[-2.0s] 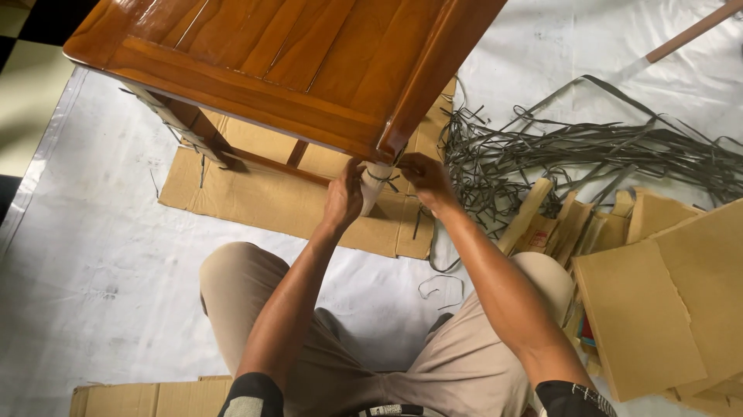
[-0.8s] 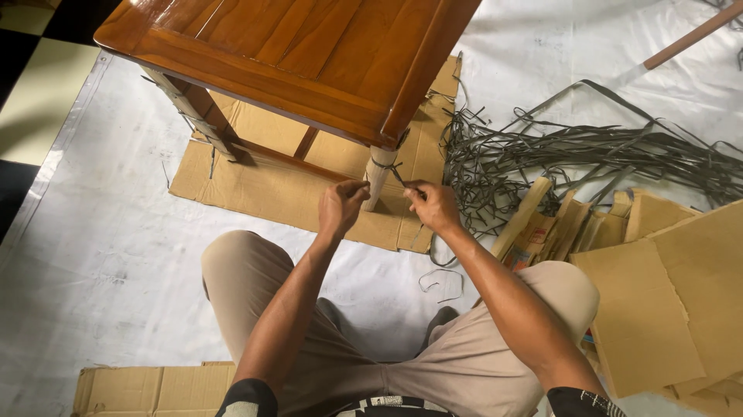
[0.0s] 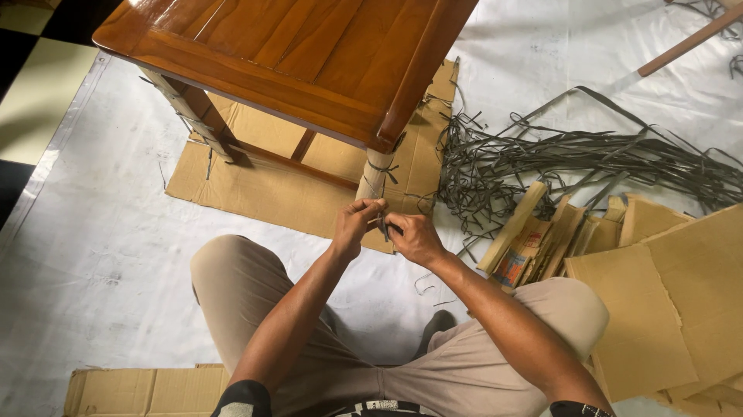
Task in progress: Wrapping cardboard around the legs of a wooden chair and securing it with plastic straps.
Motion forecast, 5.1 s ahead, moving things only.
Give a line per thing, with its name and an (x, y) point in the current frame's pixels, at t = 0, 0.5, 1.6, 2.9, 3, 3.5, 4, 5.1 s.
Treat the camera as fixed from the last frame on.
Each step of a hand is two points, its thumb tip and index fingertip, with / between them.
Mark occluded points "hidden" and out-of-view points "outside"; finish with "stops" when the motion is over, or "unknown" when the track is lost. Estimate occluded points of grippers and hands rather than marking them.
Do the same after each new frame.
short black plastic strap: (382, 218) (376, 222) (379, 199) (382, 193) (382, 194) (385, 194) (381, 184) (379, 182)
left hand: (384, 203)/(384, 207) (389, 205)/(386, 206) (379, 208)/(376, 210) (379, 209)/(386, 198) (379, 210)/(382, 205) (378, 209)/(373, 214) (354, 190)/(352, 196) (370, 192)/(370, 184)
right hand: (386, 228)/(386, 231) (388, 219)/(391, 202) (390, 204)/(381, 201) (390, 206)/(383, 203) (389, 207)/(381, 204) (394, 201)/(390, 197) (407, 189)/(406, 185) (394, 187)/(397, 185)

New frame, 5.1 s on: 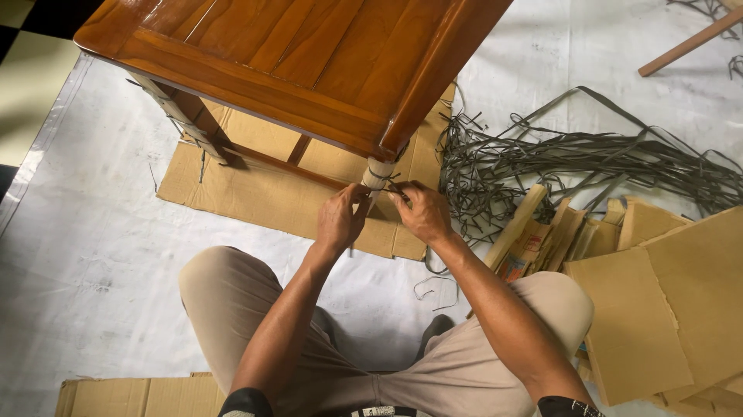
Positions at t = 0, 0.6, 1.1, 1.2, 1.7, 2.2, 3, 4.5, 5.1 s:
left hand: (368, 200)/(368, 192) (370, 208)/(375, 204) (371, 205)/(376, 205) (372, 204)/(376, 204) (362, 200)/(367, 200) (359, 203)/(371, 196) (360, 202)/(374, 194) (371, 200)/(367, 203) (370, 200)/(374, 196)
right hand: (393, 195)/(395, 192) (387, 195)/(391, 197) (391, 198)/(394, 198) (392, 197)/(395, 197) (395, 195)/(401, 205) (391, 200)/(395, 208) (394, 196)/(398, 203) (381, 205)/(376, 201) (379, 200)/(381, 201)

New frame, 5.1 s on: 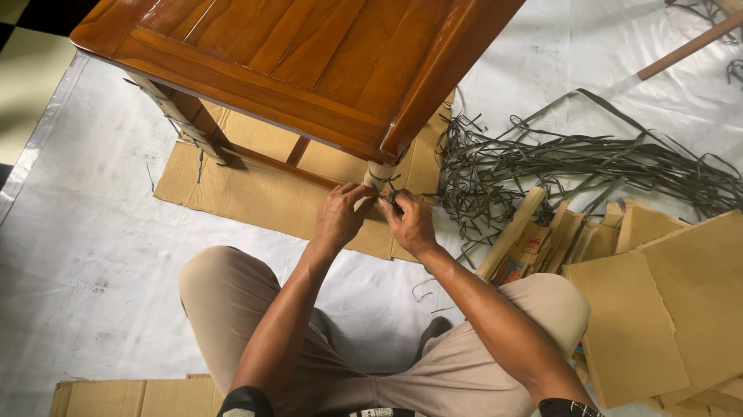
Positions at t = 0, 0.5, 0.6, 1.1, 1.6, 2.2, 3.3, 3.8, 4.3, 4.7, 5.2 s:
left hand: (371, 200)/(376, 196) (373, 200)/(375, 196) (372, 199)/(374, 196) (369, 199)/(372, 195) (369, 203)/(369, 193) (368, 203)/(367, 201) (356, 186)/(355, 184) (360, 184)/(358, 184) (364, 185)/(360, 184) (383, 196)/(366, 197) (387, 208)/(379, 214)
right hand: (381, 200)/(382, 201) (383, 199)/(384, 195) (384, 200)/(381, 196) (380, 201)/(377, 198) (379, 204)/(375, 199) (378, 205)/(377, 198) (401, 201)/(403, 200) (402, 203)/(405, 205) (400, 219)/(403, 220) (406, 240)/(404, 239) (421, 239)/(423, 230)

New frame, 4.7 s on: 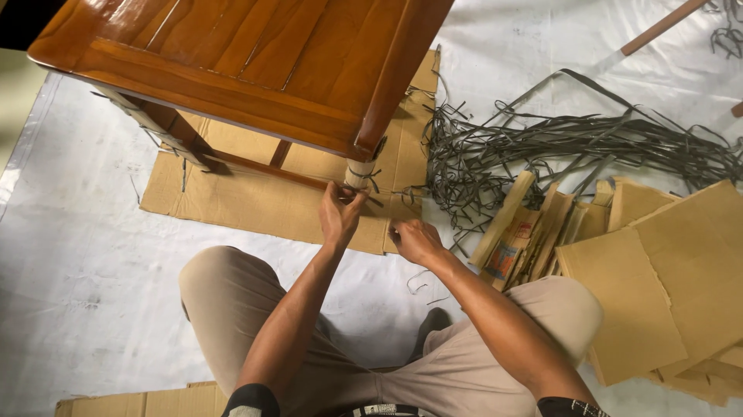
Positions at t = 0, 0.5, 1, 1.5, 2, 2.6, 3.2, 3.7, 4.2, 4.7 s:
short black plastic strap: (407, 192) (407, 192) (414, 185) (405, 194) (396, 228) (403, 231) (384, 241) (388, 209) (372, 188) (361, 198)
left hand: (367, 193)/(351, 195) (374, 205)/(367, 211) (384, 235)/(379, 233) (382, 233)/(379, 228) (388, 218)/(392, 216) (380, 222)/(377, 221) (389, 238)/(385, 239) (362, 211)/(361, 211) (345, 202)/(334, 170) (340, 193)/(350, 170)
right hand: (395, 235)/(393, 234) (412, 233)/(414, 224) (401, 208)/(406, 196) (394, 212)/(393, 213) (401, 224)/(398, 220) (434, 229)/(433, 224) (390, 244)/(385, 228) (412, 202)/(419, 208) (390, 172)/(393, 174) (373, 185)/(368, 187)

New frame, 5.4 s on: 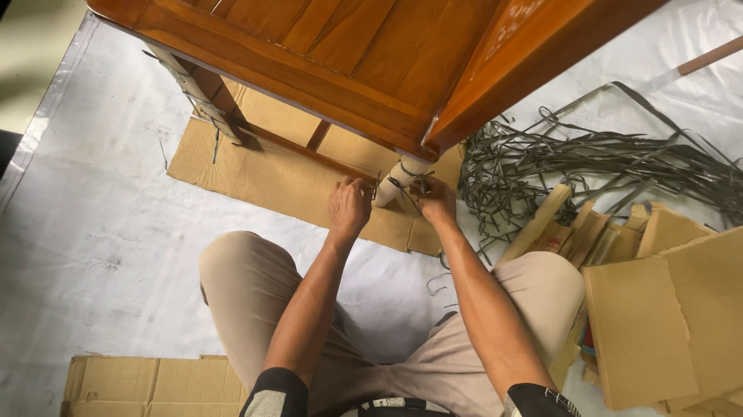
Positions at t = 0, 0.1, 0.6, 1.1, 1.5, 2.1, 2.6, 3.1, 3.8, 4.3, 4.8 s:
short black plastic strap: (378, 186) (378, 191) (379, 195) (391, 220) (387, 225) (387, 221) (384, 213) (386, 207) (390, 200) (388, 205) (394, 199)
left hand: (369, 191)/(369, 192) (370, 194)/(370, 196) (374, 200)/(373, 200) (390, 215)/(387, 216) (393, 217)/(390, 217) (395, 223)/(391, 225) (384, 224)/(383, 216) (371, 198)/(380, 202) (394, 208)/(391, 203) (388, 216)/(387, 213) (377, 208)/(377, 211)
right hand: (410, 185)/(415, 186) (411, 191)/(414, 193) (403, 219)/(403, 218) (392, 239)/(391, 241) (389, 241)/(387, 243) (390, 216)/(390, 206) (395, 218)/(383, 210) (394, 212)/(393, 211) (397, 209)/(393, 204) (397, 215)/(395, 206) (412, 204)/(413, 205)

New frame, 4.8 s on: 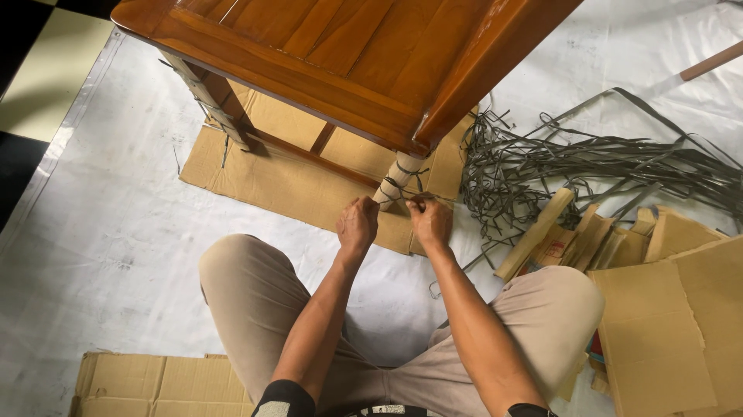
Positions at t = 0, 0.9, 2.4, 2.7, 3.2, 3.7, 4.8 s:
left hand: (376, 207)/(376, 210) (383, 222)/(384, 218) (390, 224)/(391, 221) (386, 223)/(384, 223) (364, 196)/(379, 203) (385, 206)/(389, 209) (386, 211)/(385, 209)
right hand: (410, 204)/(412, 205) (406, 211)/(406, 214) (391, 207)/(392, 211) (394, 210)/(389, 206) (390, 210)/(390, 208) (392, 208)/(395, 209) (391, 212)/(388, 206)

